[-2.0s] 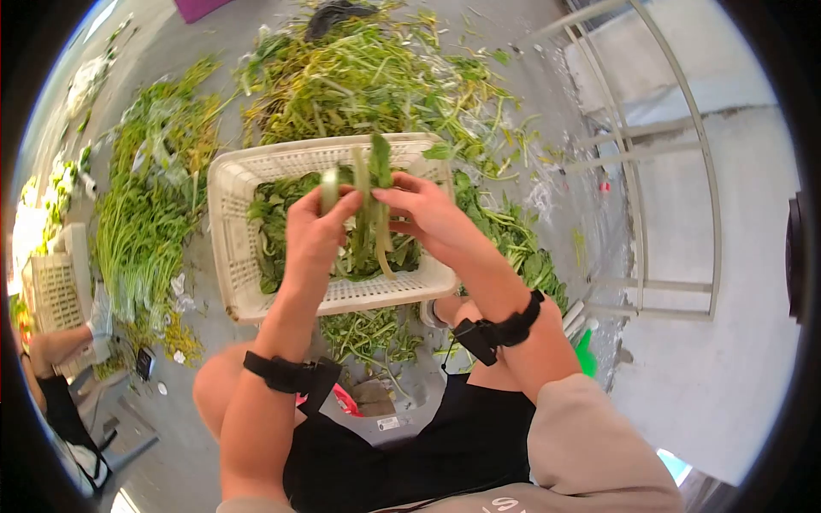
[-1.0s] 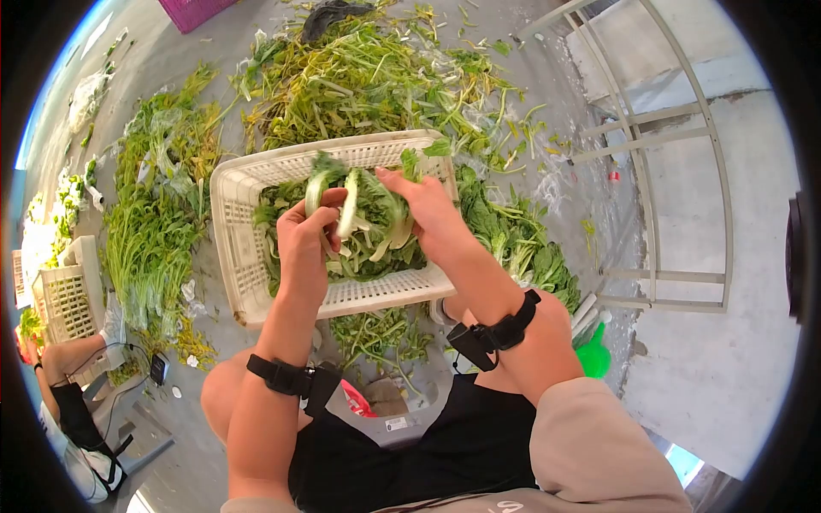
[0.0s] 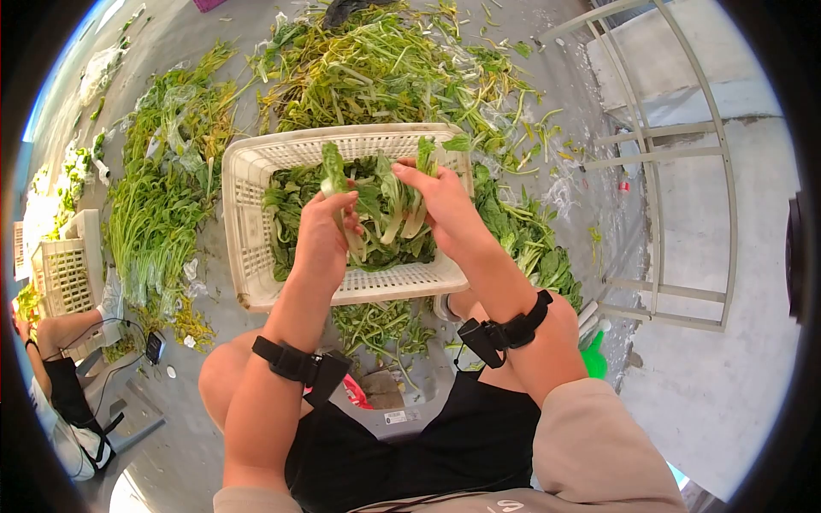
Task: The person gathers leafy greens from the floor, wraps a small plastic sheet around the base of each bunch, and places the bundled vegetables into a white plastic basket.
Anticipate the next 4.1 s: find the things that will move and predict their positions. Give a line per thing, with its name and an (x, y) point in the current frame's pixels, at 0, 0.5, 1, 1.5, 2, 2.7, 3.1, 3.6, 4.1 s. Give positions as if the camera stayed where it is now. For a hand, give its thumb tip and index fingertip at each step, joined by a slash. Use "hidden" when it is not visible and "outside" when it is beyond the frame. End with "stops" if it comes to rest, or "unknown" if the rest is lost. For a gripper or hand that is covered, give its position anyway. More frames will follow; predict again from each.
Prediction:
bunch of leafy greens: (337, 187) (365, 176) (387, 190) (354, 177) (371, 179) (353, 190) stops
curved pale green stalk: (419, 192) (440, 201) (446, 203) (450, 188) (430, 199) (439, 204) (433, 212) (437, 202) (428, 207)
left hand: (346, 192)/(352, 186) (395, 202)/(388, 185) (413, 219)/(406, 193) (359, 195)/(377, 189) (411, 209)/(392, 197) (349, 189)/(367, 191) (348, 181)/(367, 194) (351, 180)/(365, 191) (356, 183)/(363, 194)
right hand: (395, 169)/(397, 168) (432, 161)/(434, 155) (436, 155)/(431, 155) (434, 157)/(430, 147) (408, 183)/(404, 162) (421, 159)/(406, 159) (409, 170)/(407, 170) (424, 169)/(410, 158) (414, 168)/(408, 155)

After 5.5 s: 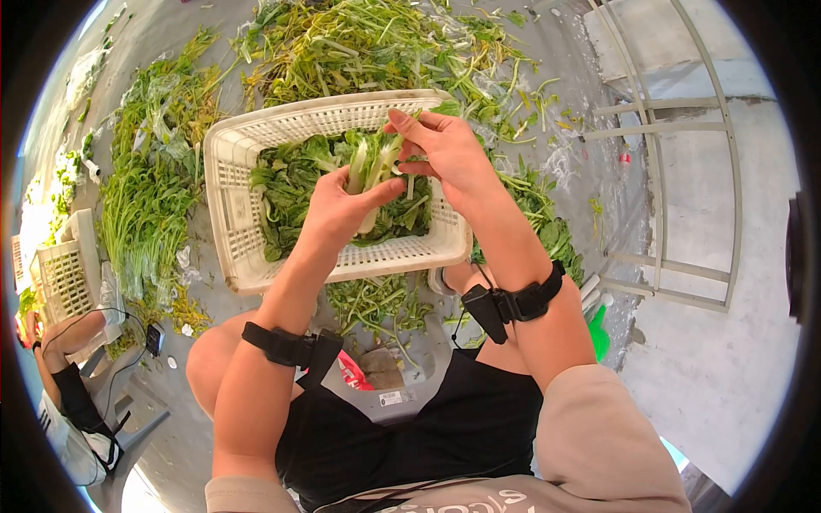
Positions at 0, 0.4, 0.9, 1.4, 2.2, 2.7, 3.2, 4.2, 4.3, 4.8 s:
bunch of leafy greens: (368, 173) (281, 130) (166, 152) (162, 167) (270, 166) (251, 163) (213, 168) (184, 176) (189, 169) (268, 165)
small leafy stalk: hidden hidden hidden (321, 202) (292, 99) (266, 166) hidden hidden hidden hidden
white stalk with broad leaf: hidden hidden hidden hidden hidden hidden (278, 167) (269, 183) (257, 179) (157, 155)
left hand: (399, 176)/(384, 177) (305, 118)/(306, 137) (154, 138)/(182, 149) (157, 141)/(177, 149) (267, 147)/(282, 151) (260, 137)/(273, 146) (222, 143)/(231, 143) (190, 151)/(201, 152) (196, 146)/(209, 152) (264, 152)/(288, 148)
right hand: (393, 110)/(388, 133) (384, 144)/(386, 153) (335, 205)/(343, 195) (333, 207)/(340, 201) (320, 126)/(317, 108) (293, 171)/(289, 151) (354, 180)/(362, 174) (337, 190)/(348, 194) (339, 172)/(346, 176) (301, 161)/(300, 153)

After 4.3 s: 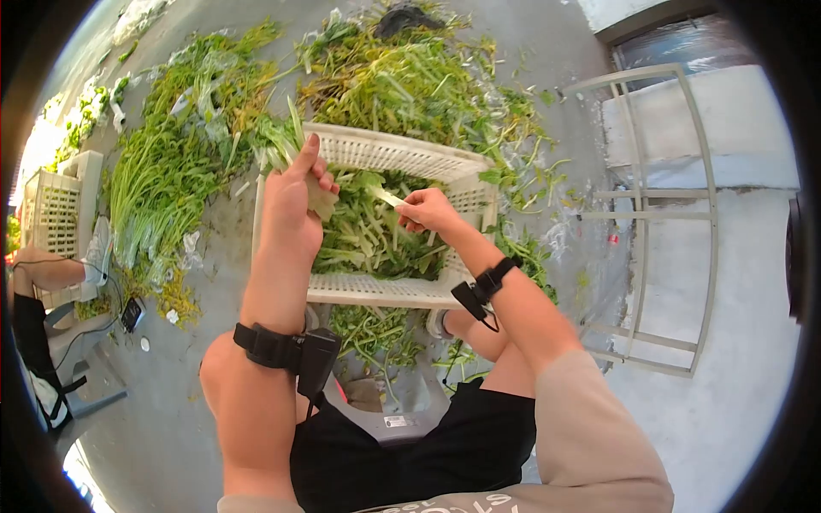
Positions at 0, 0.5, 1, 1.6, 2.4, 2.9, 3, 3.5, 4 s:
bunch of leafy greens: (293, 156) (370, 183) (372, 173) (384, 181) (316, 144) (271, 144) (263, 146) (280, 160) (300, 156)
white stalk with broad leaf: (381, 194) (439, 151) (440, 162) (448, 174) hidden hidden hidden hidden hidden
left hand: (310, 137)/(318, 149) (373, 171)/(387, 174) (386, 164)/(390, 169) (401, 186)/(400, 192) (333, 153)/(332, 161) (275, 130)/(287, 134) (265, 132)/(278, 134) (291, 140)/(300, 145) (321, 145)/(327, 150)
right hand: (397, 207)/(400, 212) (408, 191)/(402, 183) (404, 172)/(396, 172) (401, 185)/(391, 180) (491, 138)/(484, 130) (379, 205)/(383, 211) (371, 222)/(381, 221) (343, 237)/(360, 221) (328, 244)/(338, 226)

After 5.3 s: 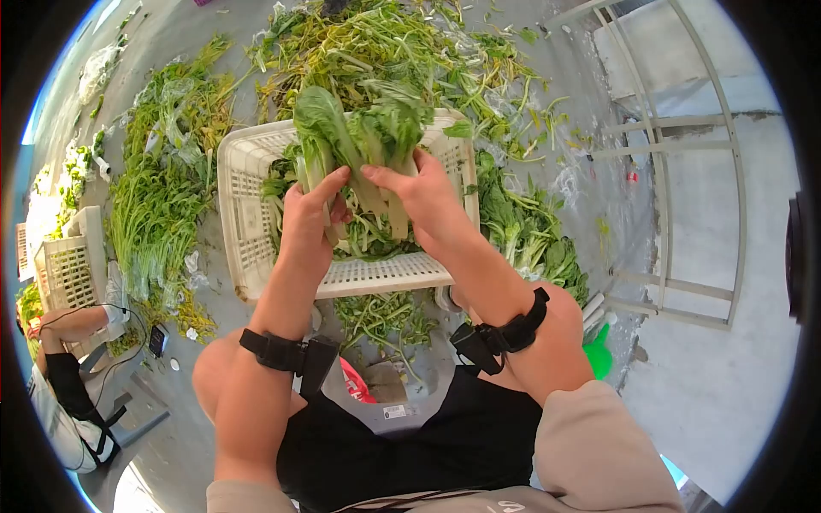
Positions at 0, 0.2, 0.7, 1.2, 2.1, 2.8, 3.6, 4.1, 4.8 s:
bunch of leafy greens: (318, 167) (319, 165) (322, 162) (331, 163) (328, 167) (319, 162) (324, 160) (329, 163) (340, 176)
handful of pale-stemmed greens: (391, 147) (399, 149) (428, 144) (399, 148) (405, 142) (388, 137) (411, 149) (411, 150) (360, 142)
left hand: (343, 169)/(339, 170) (342, 169)/(338, 169) (336, 165)/(338, 162) (346, 168)/(355, 166) (345, 169)/(353, 167) (340, 165)/(345, 169) (339, 169)/(345, 166) (347, 174)/(352, 172) (331, 164)/(354, 169)
right hand: (367, 168)/(371, 151) (375, 166)/(385, 145) (414, 158)/(422, 152) (366, 172)/(384, 146) (380, 156)/(390, 138) (369, 170)/(373, 150) (381, 166)/(386, 149) (380, 165)/(387, 148) (369, 185)/(363, 156)

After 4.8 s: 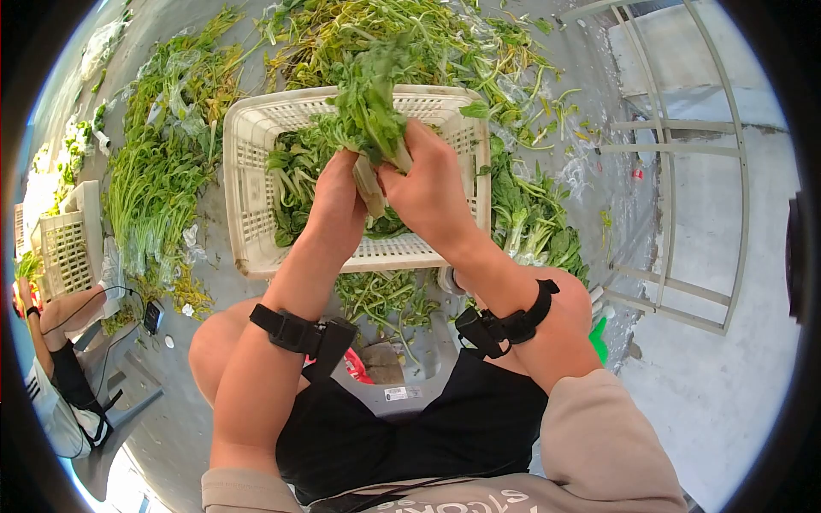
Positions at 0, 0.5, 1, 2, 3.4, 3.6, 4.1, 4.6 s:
bunch of leafy greens: (359, 144) (350, 142) (333, 152) (332, 123) (347, 129) (348, 128) (368, 136) (380, 132)
handful of pale-stemmed greens: (385, 109) (419, 107) (494, 106) (414, 125) (417, 124) (423, 124) (415, 112) (401, 122)
left hand: (350, 132)/(373, 138) (354, 135)/(370, 146) (339, 138)/(358, 151) (354, 126)/(353, 139) (372, 138)/(373, 138) (370, 128)/(377, 138) (326, 131)/(372, 139) (347, 131)/(387, 144)
right hand: (391, 154)/(387, 124) (392, 137)/(396, 122) (470, 99)/(477, 96) (408, 120)/(395, 121) (390, 137)/(400, 123) (392, 135)/(402, 119) (372, 154)/(378, 129) (372, 167)/(378, 148)

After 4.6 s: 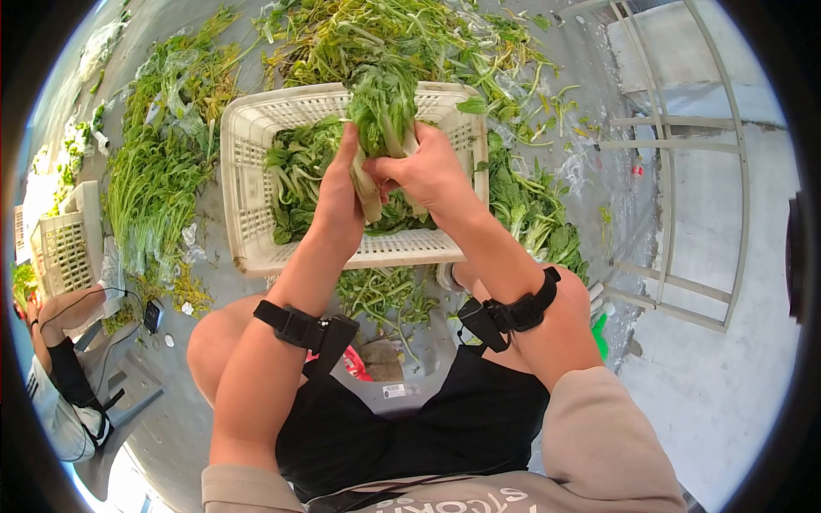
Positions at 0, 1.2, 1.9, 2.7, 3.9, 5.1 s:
bunch of leafy greens: (375, 128) (356, 124) (358, 125) (326, 122) (351, 133) (356, 148)
handful of pale-stemmed greens: (395, 118) (407, 111) (403, 112) (434, 119) (391, 114) (444, 96)
left hand: (342, 127)/(382, 140) (388, 134)/(377, 136) (384, 142)/(379, 143) (344, 122)/(347, 121) (369, 149)/(375, 144) (368, 153)/(374, 156)
right hand: (366, 163)/(373, 144) (394, 110)/(377, 119) (402, 114)/(380, 118) (440, 111)/(427, 113) (391, 140)/(389, 123) (433, 109)/(434, 105)

